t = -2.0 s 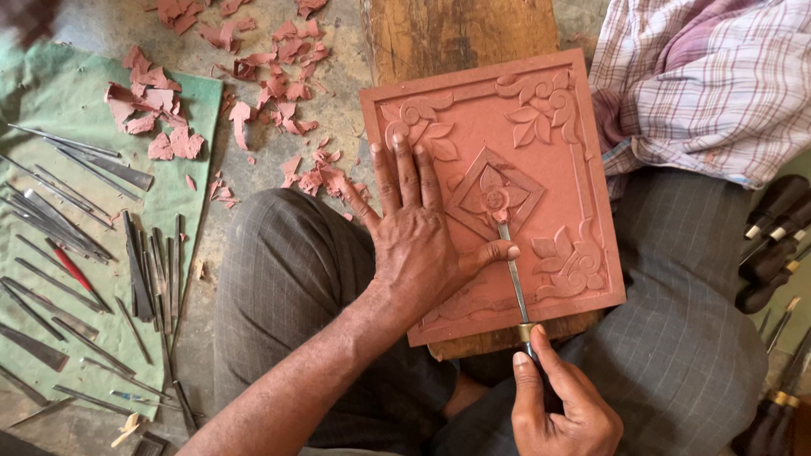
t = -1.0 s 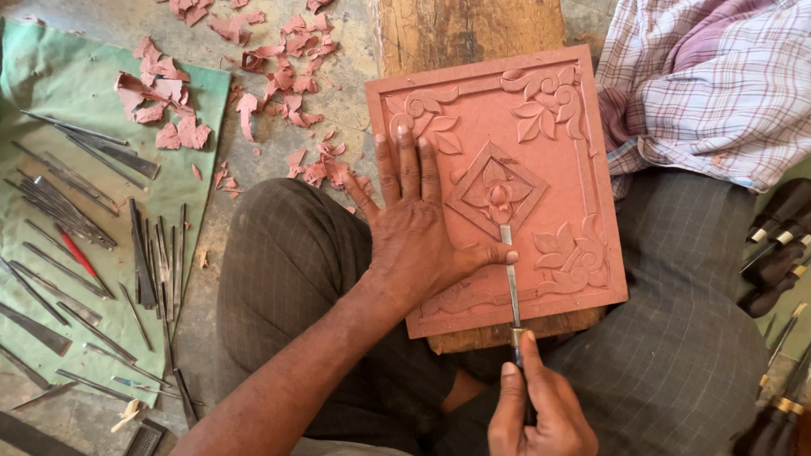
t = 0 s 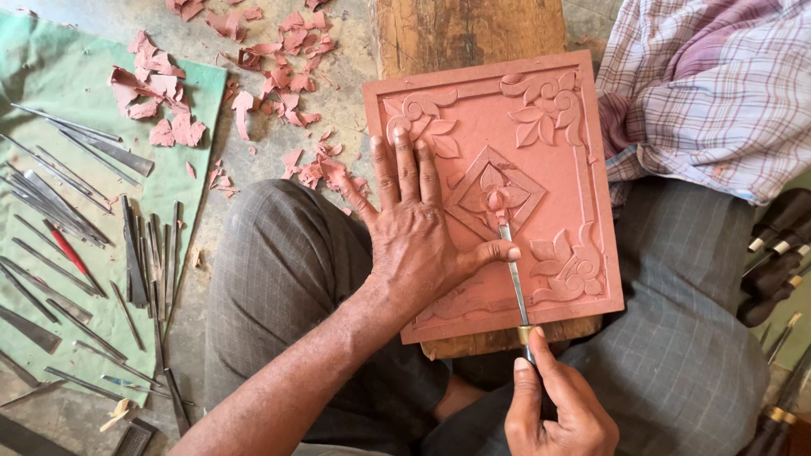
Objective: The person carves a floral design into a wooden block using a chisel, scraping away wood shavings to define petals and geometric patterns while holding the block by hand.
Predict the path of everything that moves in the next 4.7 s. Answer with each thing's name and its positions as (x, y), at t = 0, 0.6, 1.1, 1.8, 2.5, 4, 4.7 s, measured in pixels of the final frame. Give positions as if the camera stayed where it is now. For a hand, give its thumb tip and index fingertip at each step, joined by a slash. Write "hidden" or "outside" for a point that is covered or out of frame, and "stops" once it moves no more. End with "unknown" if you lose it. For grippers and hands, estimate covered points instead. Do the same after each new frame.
chisel with black handle and brass ferrule: (523, 317) (541, 295) (538, 313) (523, 311) (543, 321) (493, 308) (495, 305)
left hand: (515, 256)/(413, 143) (518, 238)/(412, 139) (513, 257)/(423, 143) (508, 254)/(419, 145) (511, 269)/(418, 148) (493, 239)/(417, 144) (495, 236)/(418, 138)
right hand: (524, 364)/(539, 333) (551, 331)/(562, 305) (544, 364)/(555, 333) (524, 361)/(537, 330) (559, 373)/(565, 339) (479, 355)/(504, 320) (486, 350)/(504, 314)

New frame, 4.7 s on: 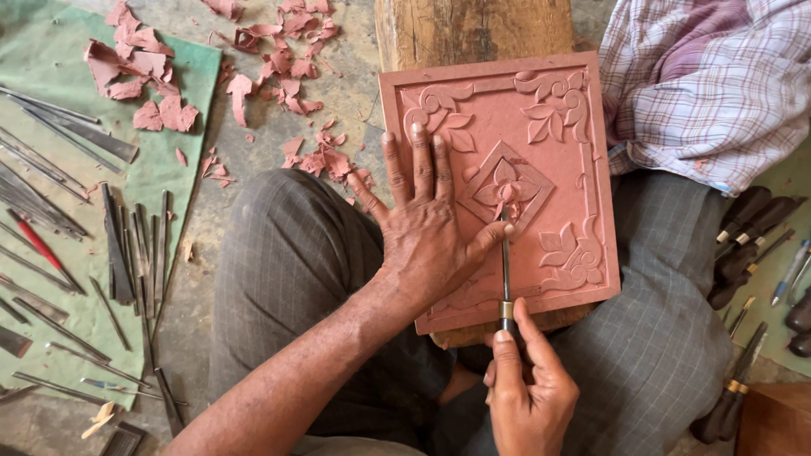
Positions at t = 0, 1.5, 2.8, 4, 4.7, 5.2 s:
chisel with black handle and brass ferrule: (507, 295) (538, 313) (526, 305) (493, 291) (493, 291) (501, 298)
left hand: (509, 228)/(436, 132) (526, 261)/(418, 146) (516, 247)/(423, 145) (498, 231)/(418, 148) stops
right hand: (500, 339)/(515, 303) (544, 356)/(554, 326) (531, 356)/(539, 323) (483, 336)/(500, 302) (487, 338)/(503, 303) (500, 343)/(510, 307)

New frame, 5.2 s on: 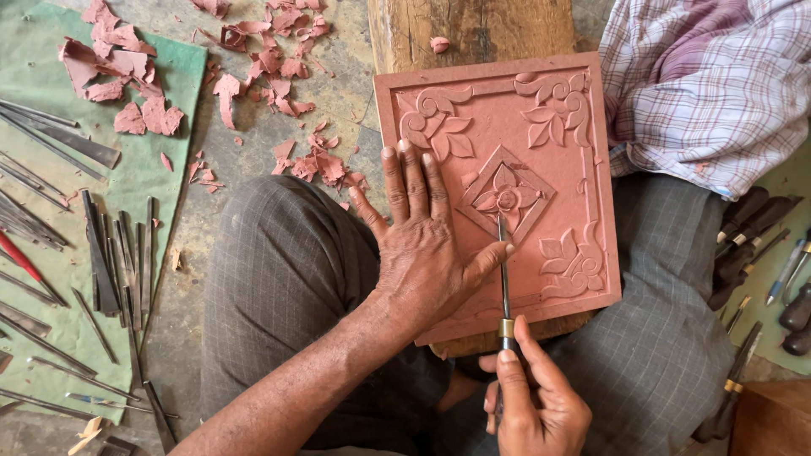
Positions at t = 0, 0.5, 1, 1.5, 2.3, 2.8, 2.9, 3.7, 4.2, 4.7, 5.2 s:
chisel with black handle and brass ferrule: (506, 310) (510, 301) (531, 322) (527, 321) (537, 307) (551, 292) (556, 287) (542, 301) (540, 297) (586, 282) (521, 314)
left hand: (505, 248)/(421, 159) (504, 231)/(424, 154) (513, 222)/(406, 127) (535, 270)/(424, 155) (534, 256)/(417, 152) (536, 244)/(413, 152) (537, 241)/(413, 150) (516, 249)/(401, 150) (526, 245)/(405, 155) (518, 270)/(417, 156) (519, 265)/(416, 155)
right hand: (505, 357)/(514, 320) (513, 359)/(527, 320) (530, 370)/(546, 338) (523, 373)/(540, 336) (541, 350)/(552, 319) (557, 329)/(568, 298) (567, 327)/(570, 294) (547, 349)/(559, 314) (548, 339)/(553, 305) (595, 339)/(607, 298) (524, 358)/(534, 323)

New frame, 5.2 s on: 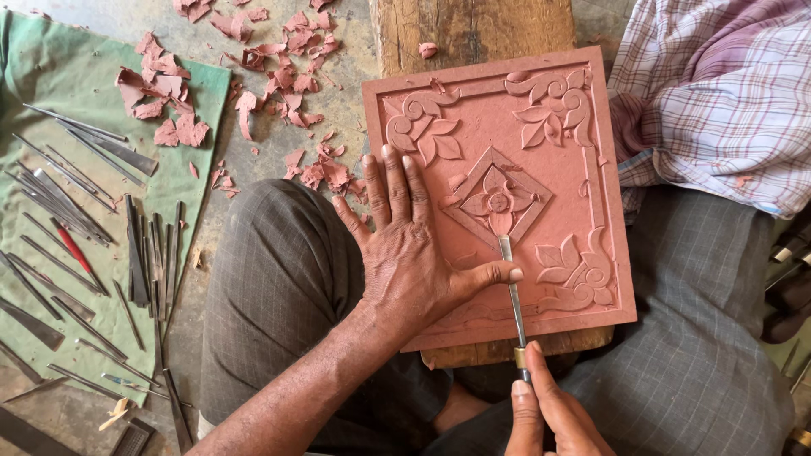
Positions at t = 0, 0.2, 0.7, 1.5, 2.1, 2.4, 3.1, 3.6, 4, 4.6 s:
chisel with black handle and brass ferrule: (520, 334) (519, 329) (524, 321) (526, 309) (520, 322) (523, 311) (517, 328) (515, 314) (511, 328) (514, 318)
left hand: (510, 280)/(401, 162) (510, 273)/(400, 162) (513, 266)/(397, 157) (514, 267)/(392, 158) (515, 270)/(396, 159) (513, 266)/(395, 156) (509, 275)/(401, 160) (507, 260)/(398, 156) (507, 273)/(401, 160) (508, 262)/(399, 155)
right hand: (519, 383)/(533, 346) (517, 378)/(530, 343) (529, 371)/(539, 334) (528, 356)/(539, 320) (520, 372)/(530, 337) (525, 353)/(536, 314) (516, 375)/(527, 340) (508, 363)/(526, 326) (512, 378)/(520, 340) (504, 365)/(520, 328)

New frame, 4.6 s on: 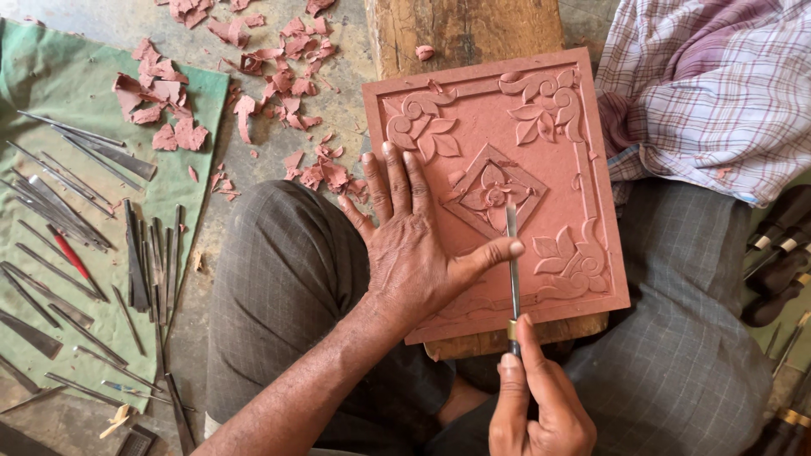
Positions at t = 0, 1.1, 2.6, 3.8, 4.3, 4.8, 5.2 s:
right hand: (508, 356)/(522, 320) (502, 365)/(516, 327) (524, 370)/(532, 331) (535, 353)/(541, 313) (524, 374)/(531, 334) (530, 366)/(539, 325) (525, 364)/(531, 326)

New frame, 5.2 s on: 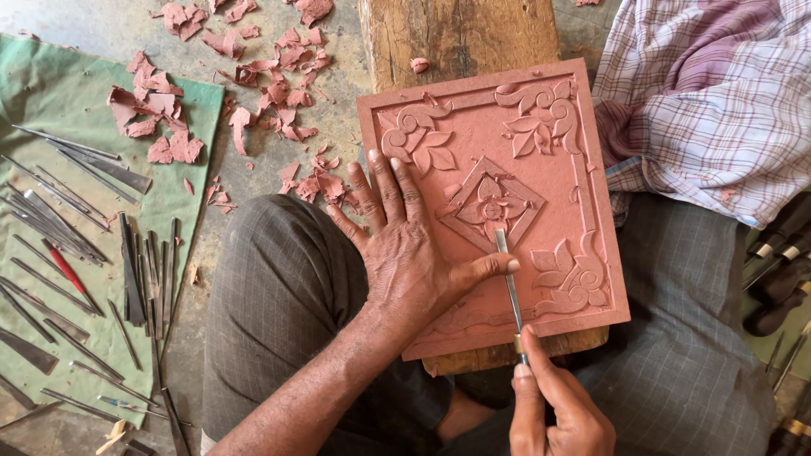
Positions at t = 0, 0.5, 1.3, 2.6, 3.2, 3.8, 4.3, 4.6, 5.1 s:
chisel with black handle and brass ferrule: (518, 323) (511, 328) (504, 325) (494, 316) (496, 322) (504, 328) (514, 317) (516, 326) (501, 319)
right hand: (519, 371)/(525, 333) (509, 377)/(518, 339) (504, 371)/(515, 333) (490, 361)/(504, 322) (491, 367)/(507, 327) (500, 374)/(514, 332) (517, 363)/(526, 321) (522, 377)/(530, 338) (500, 366)/(510, 324)

